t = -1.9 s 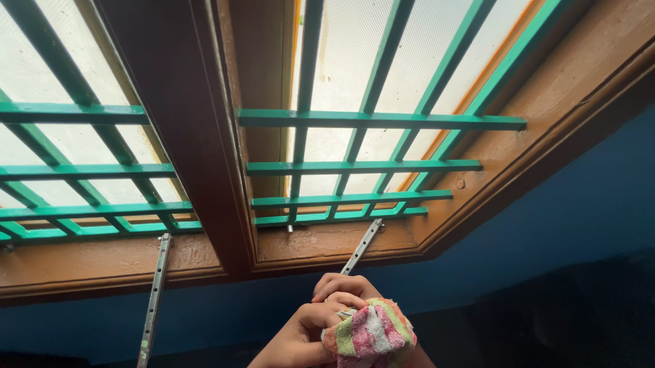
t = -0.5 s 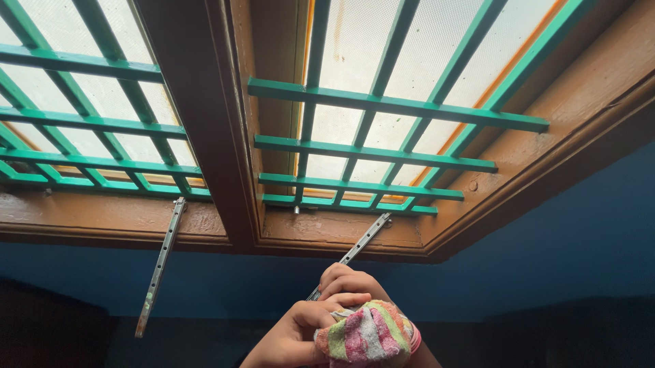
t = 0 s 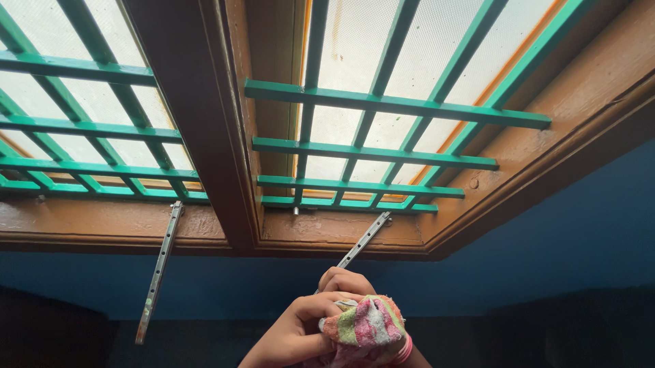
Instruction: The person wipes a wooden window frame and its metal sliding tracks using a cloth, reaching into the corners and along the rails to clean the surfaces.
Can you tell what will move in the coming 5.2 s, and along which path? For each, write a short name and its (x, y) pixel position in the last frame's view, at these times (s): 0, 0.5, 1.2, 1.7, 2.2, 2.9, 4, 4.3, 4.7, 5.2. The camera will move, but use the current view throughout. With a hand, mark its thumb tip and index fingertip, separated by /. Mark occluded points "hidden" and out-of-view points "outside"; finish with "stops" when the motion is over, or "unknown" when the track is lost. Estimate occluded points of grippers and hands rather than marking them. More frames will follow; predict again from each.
multicolored striped cloth: (364, 327) (328, 254) (317, 205) (315, 208) (314, 209) (313, 196) (316, 196) (315, 193) (315, 195) (306, 205)
perforated metal window stay: (347, 260) (335, 270) stops
left hand: (337, 343)/(344, 333) (305, 248)/(306, 225) (311, 220)/(295, 200) (308, 225)/(302, 206) (303, 221)/(306, 197) (295, 191)/(309, 171) (303, 179)/(306, 176) (302, 178)/(304, 175) (301, 184)/(303, 177) (296, 196)/(297, 188)
right hand: (318, 318)/(330, 310) (375, 268)/(366, 219) (326, 213)/(338, 194) (324, 212)/(326, 200) (323, 217)/(326, 201) (325, 199)/(317, 178) (329, 195)/(321, 184) (327, 196)/(319, 183) (328, 197)/(319, 184) (318, 204)/(314, 196)

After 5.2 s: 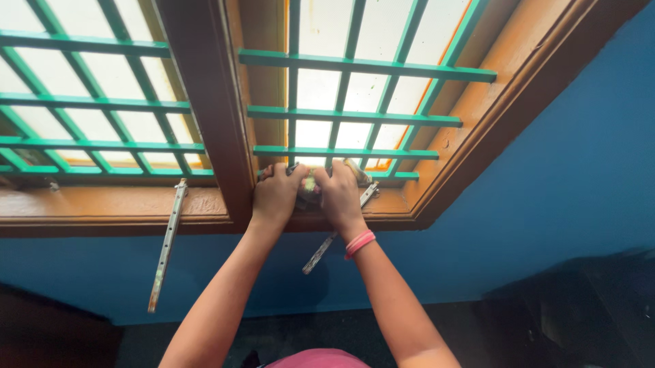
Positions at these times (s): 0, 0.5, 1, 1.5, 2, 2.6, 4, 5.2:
multicolored striped cloth: (310, 186) (298, 215) (299, 212) (304, 210) (298, 237) (304, 259) (340, 254) (365, 226)
left hand: (301, 179)/(301, 172) (282, 245)/(283, 221) (295, 232)/(282, 208) (298, 227)/(292, 210) (293, 252)/(292, 246) (299, 280)/(294, 262) (340, 264)/(336, 249) (315, 258)/(327, 256)
right hand: (321, 184)/(318, 175) (317, 228)/(313, 219) (302, 226)/(305, 203) (309, 222)/(306, 205) (314, 249)/(311, 236) (316, 263)/(309, 251) (347, 258)/(344, 244) (367, 223)/(376, 202)

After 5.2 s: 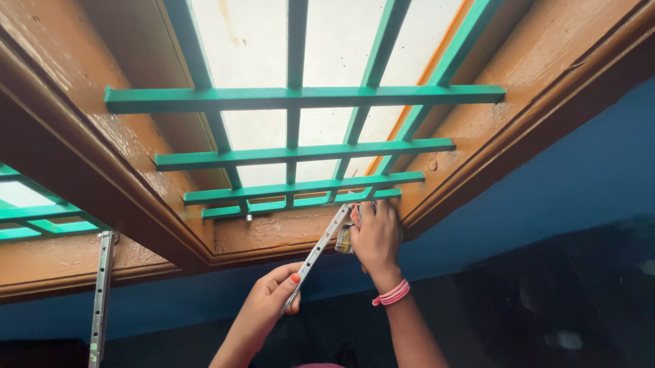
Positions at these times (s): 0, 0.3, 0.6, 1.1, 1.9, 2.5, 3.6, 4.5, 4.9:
multicolored striped cloth: (353, 227) (355, 225) (371, 220) (332, 259) (302, 223) (346, 240) (505, 160) (361, 238) (322, 230)
perforated metal window stay: (315, 255) (311, 246) (314, 240) (325, 239) (344, 251) (339, 247) (364, 255) (318, 238) (290, 226)
left hand: (298, 275)/(311, 268) (289, 267)/(302, 246) (288, 267)/(306, 241) (287, 273)/(313, 238) (330, 305)/(339, 264) (317, 298)/(331, 261) (360, 324)/(359, 279) (281, 296)/(309, 274) (240, 251)/(268, 247)
right hand: (355, 223)/(365, 199) (355, 221)/(360, 212) (349, 234)/(357, 222) (329, 287)/(324, 263) (279, 247)/(271, 217) (325, 263)/(319, 246) (483, 180)/(496, 153) (360, 247)/(361, 212) (322, 223)/(317, 200)

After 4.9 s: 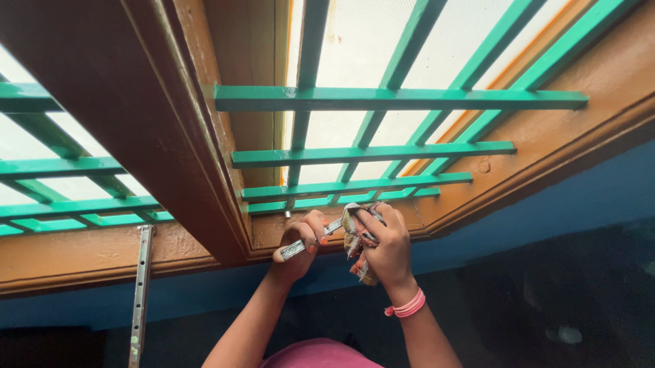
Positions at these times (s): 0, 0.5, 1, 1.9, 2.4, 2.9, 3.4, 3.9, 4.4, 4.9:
multicolored striped cloth: (360, 235) (372, 242) (364, 225) (326, 182) (338, 189) (332, 181) (350, 206) (345, 196) (366, 197) (355, 177)
perforated metal window stay: (327, 230) (347, 228) (350, 250) (358, 229) (359, 230) (359, 239) (343, 244) (331, 246) (333, 240) (382, 247)
left hand: (285, 254)/(306, 250) (285, 251)/(321, 240) (321, 272)/(322, 255) (308, 273)/(322, 256) (317, 271)/(326, 256) (321, 271)/(323, 266) (314, 272)/(319, 266) (304, 277)/(315, 265) (294, 295)/(307, 279) (329, 229)/(329, 196)
right hand: (359, 228)/(357, 206) (371, 238)/(369, 215) (363, 243)/(354, 218) (294, 205)/(304, 174) (303, 195)/(296, 174) (302, 188)/(313, 181) (343, 219)/(335, 203) (338, 216)/(343, 195) (369, 187)/(389, 170) (359, 166)/(374, 164)

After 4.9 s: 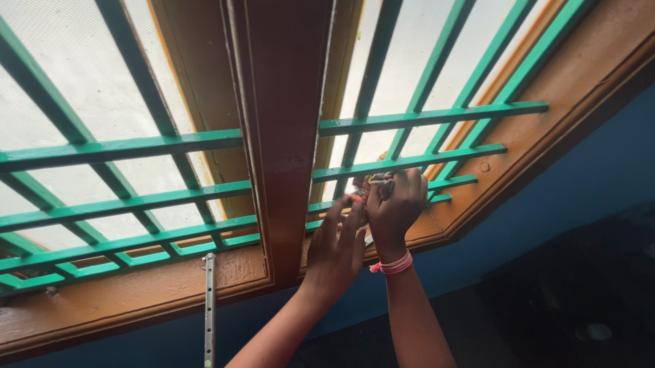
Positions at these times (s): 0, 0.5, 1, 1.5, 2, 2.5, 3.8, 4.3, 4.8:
multicolored striped cloth: (376, 187) (416, 205) (412, 186) (459, 202) (460, 172) (469, 180) (360, 225) (347, 228) (361, 233)
perforated metal window stay: (367, 241) (367, 241) (367, 241) (367, 241) (367, 241) (367, 241) (420, 243) (400, 253) (431, 244)
left hand: (361, 234)/(357, 205) (386, 234)/(391, 222) (395, 202)/(398, 187) (438, 222)/(439, 205) (446, 208)/(452, 191) (446, 220)/(450, 212) (352, 268)/(349, 259) (333, 284)/(324, 276) (343, 273)/(337, 258)
right hand: (377, 177)/(390, 173) (402, 210)/(425, 192) (402, 186)/(425, 182) (449, 210)/(467, 194) (454, 179)/(472, 172) (463, 198)/(486, 171) (350, 229)/(371, 201) (324, 244)/(318, 229) (352, 245)/(358, 224)

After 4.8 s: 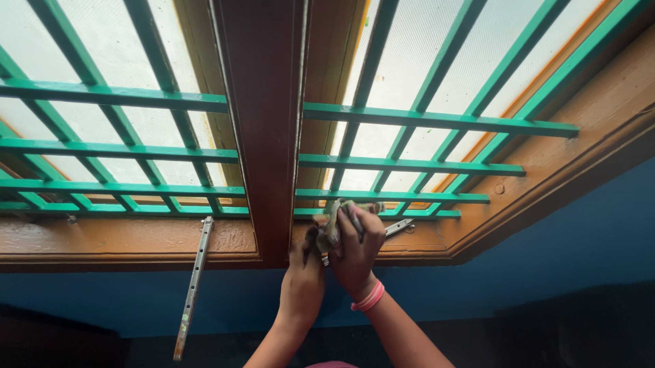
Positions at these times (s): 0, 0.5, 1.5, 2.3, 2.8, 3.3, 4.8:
multicolored striped cloth: (338, 222) (322, 213) (350, 213) (384, 213) (435, 217) (423, 230) (364, 252)
perforated metal window stay: (383, 235) (424, 232) (424, 232) (424, 232) (424, 232) (424, 232) (384, 221)
left hand: (320, 260)/(317, 244) (317, 235)/(308, 217) (342, 236)/(338, 222) (369, 223)/(371, 213) (414, 237)/(421, 217) (393, 262)/(403, 244) (340, 249)/(344, 238)
right hand: (326, 231)/(337, 212) (316, 222)/(320, 214) (345, 224)/(351, 213) (377, 221)/(384, 208) (422, 224)/(439, 207) (409, 239)/(427, 225) (340, 276)/(341, 262)

